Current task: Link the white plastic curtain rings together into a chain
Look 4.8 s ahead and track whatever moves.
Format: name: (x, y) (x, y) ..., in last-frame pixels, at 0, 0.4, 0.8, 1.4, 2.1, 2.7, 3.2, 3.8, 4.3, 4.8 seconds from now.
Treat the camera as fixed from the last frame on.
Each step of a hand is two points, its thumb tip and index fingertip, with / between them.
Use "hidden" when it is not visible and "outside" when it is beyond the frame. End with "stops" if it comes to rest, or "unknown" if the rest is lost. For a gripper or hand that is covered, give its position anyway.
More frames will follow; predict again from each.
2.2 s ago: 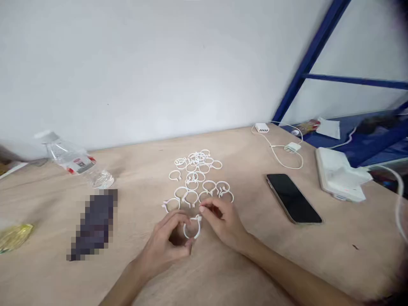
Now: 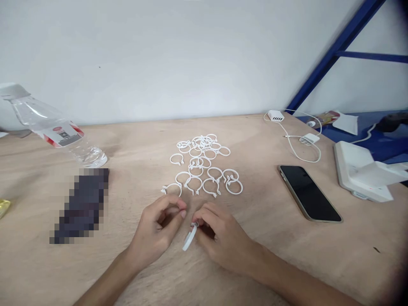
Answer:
white plastic curtain ring: (189, 237) (197, 219) (193, 213) (186, 226) (190, 224) (189, 224) (184, 227) (190, 231) stops
white plastic curtain ring: (215, 173) (215, 173) (215, 173) (215, 173) (215, 173) (215, 173) (215, 173) (204, 190) (188, 213) (186, 218)
left hand: (184, 211)/(186, 210) (191, 219)/(192, 225) (186, 213)/(186, 223) (193, 225)/(184, 236) (189, 222)/(181, 238) (189, 223)/(179, 238) (191, 222)/(182, 236) (193, 229)/(200, 220) (190, 218)/(193, 205) (193, 222)/(189, 211)
right hand: (200, 225)/(194, 227) (202, 218)/(200, 223) (200, 209)/(202, 220) (197, 211)/(197, 223) (197, 213)/(201, 228) (197, 214)/(202, 229) (209, 205)/(202, 208) (216, 195)/(210, 197) (205, 218)/(196, 218) (202, 217)/(196, 220)

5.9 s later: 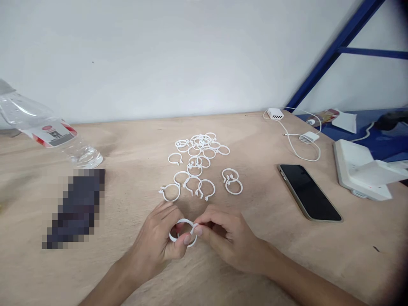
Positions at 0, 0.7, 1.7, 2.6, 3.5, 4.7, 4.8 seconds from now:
white plastic curtain ring: (182, 229) (183, 230) (187, 228) (186, 219) stops
white plastic curtain ring: (206, 188) (206, 188) (209, 186) (188, 217) (183, 226) stops
white plastic curtain ring: (230, 175) (225, 179) (222, 180) (222, 180) (222, 180) (222, 180) (219, 181)
left hand: (193, 232)/(184, 234) (195, 230)/(183, 235) (190, 228)/(193, 225) (192, 230)/(192, 204) (189, 229)/(183, 233) (192, 228)/(190, 226) (192, 226)/(193, 218)
right hand: (197, 227)/(194, 232) (216, 194)/(212, 186) (215, 195)/(208, 196) (200, 226)/(194, 232) (196, 221)/(195, 229) (221, 191)/(216, 180) (222, 192)/(216, 184)

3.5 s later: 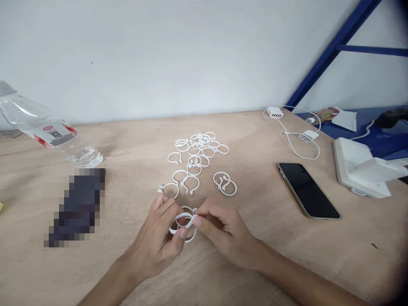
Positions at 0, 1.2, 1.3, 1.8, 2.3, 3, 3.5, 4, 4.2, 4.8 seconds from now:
white plastic curtain ring: (187, 230) (187, 230) (187, 230) (187, 230) (198, 235) (204, 238) stops
white plastic curtain ring: (221, 178) (222, 178) (219, 180) (216, 172) (186, 218) (180, 217) (180, 220) (174, 218) (175, 222) (174, 212)
left hand: (189, 226)/(183, 230) (192, 225)/(190, 224) (191, 224)/(193, 215) (190, 226)/(196, 211) (193, 227)/(182, 213) (188, 222)/(187, 212) (192, 222)/(181, 229) (181, 214)/(177, 226) (180, 216)/(173, 229) (180, 206)/(180, 215)
right hand: (195, 218)/(195, 226) (220, 189)/(216, 178) (222, 190)/(216, 182) (224, 183)/(216, 173) (203, 225)/(191, 226) (196, 215)/(189, 220) (197, 214)/(192, 221) (189, 201)/(197, 220) (190, 204)/(196, 222) (208, 188)/(210, 196)

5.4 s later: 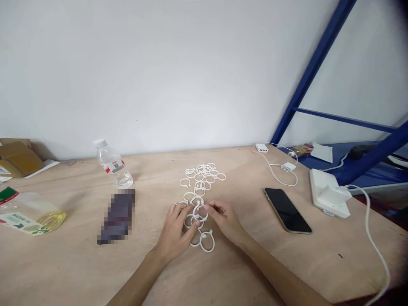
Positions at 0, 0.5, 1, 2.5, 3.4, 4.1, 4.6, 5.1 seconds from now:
white plastic curtain ring: (189, 220) hidden hidden hidden hidden (185, 242) stops
white plastic curtain ring: (201, 212) (194, 215) (196, 221) (193, 222) (192, 229) (193, 243) (190, 251) (190, 251)
left hand: (196, 221)/(198, 209) (191, 217)/(193, 225) (201, 228)/(197, 220) (193, 220)/(196, 219) (194, 227)/(191, 232) (170, 212)/(178, 206) (172, 211)/(179, 211) (181, 212)/(177, 209)
right hand: (206, 205)/(203, 212) (200, 211)/(196, 214) (200, 213)/(196, 215) (200, 214)/(197, 216) (196, 222)/(201, 228) (202, 228)/(198, 233) (200, 223)/(193, 221) (201, 218)/(194, 218)

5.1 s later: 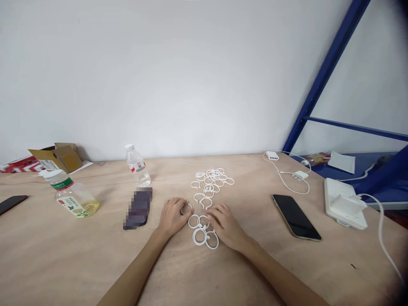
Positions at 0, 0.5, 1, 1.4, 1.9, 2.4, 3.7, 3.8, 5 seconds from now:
white plastic curtain ring: (186, 209) (195, 211) (200, 215) (204, 214) (204, 216) (197, 219) hidden hidden hidden
white plastic curtain ring: (207, 202) (207, 202) (207, 202) (207, 202) (207, 202) (204, 203) (194, 214) stops
left hand: (191, 209)/(188, 206) (196, 219)/(200, 205) (203, 222)/(205, 207) (204, 213)/(209, 217) (208, 215)/(214, 223) (197, 223)/(204, 211) (198, 212)/(198, 221) (198, 212)/(199, 222) (196, 213)/(194, 222)
right hand: (209, 215)/(203, 214) (210, 211)/(205, 207) (209, 212)/(205, 211) (211, 207)/(209, 217) (211, 209)/(214, 223) (209, 210)/(203, 203) (202, 206)/(202, 219) (202, 206)/(203, 220) (201, 205)/(195, 198)

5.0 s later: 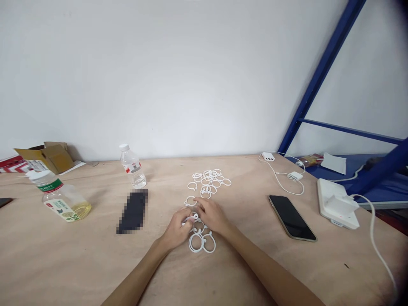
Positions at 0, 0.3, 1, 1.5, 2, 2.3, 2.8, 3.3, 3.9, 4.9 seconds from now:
white plastic curtain ring: (191, 201) (194, 200) (200, 206) (197, 207) (197, 210) (200, 212) (193, 204) (191, 206) (198, 209) (191, 217)
left hand: (193, 215)/(191, 225) (195, 220)/(193, 223) (191, 207)/(197, 206) (194, 208)/(195, 212) (196, 210)/(198, 208) (199, 215)/(200, 221) (195, 204)/(200, 208) (192, 204)/(196, 205) (199, 210)/(204, 211) (197, 219)/(198, 209)
right hand: (199, 207)/(192, 200) (196, 204)/(193, 206) (202, 213)/(202, 213) (203, 208)/(198, 207) (198, 209)/(194, 209) (200, 208)/(196, 212) (202, 204)/(200, 203) (204, 201)/(201, 204) (202, 203)/(200, 211) (208, 203)/(206, 204)

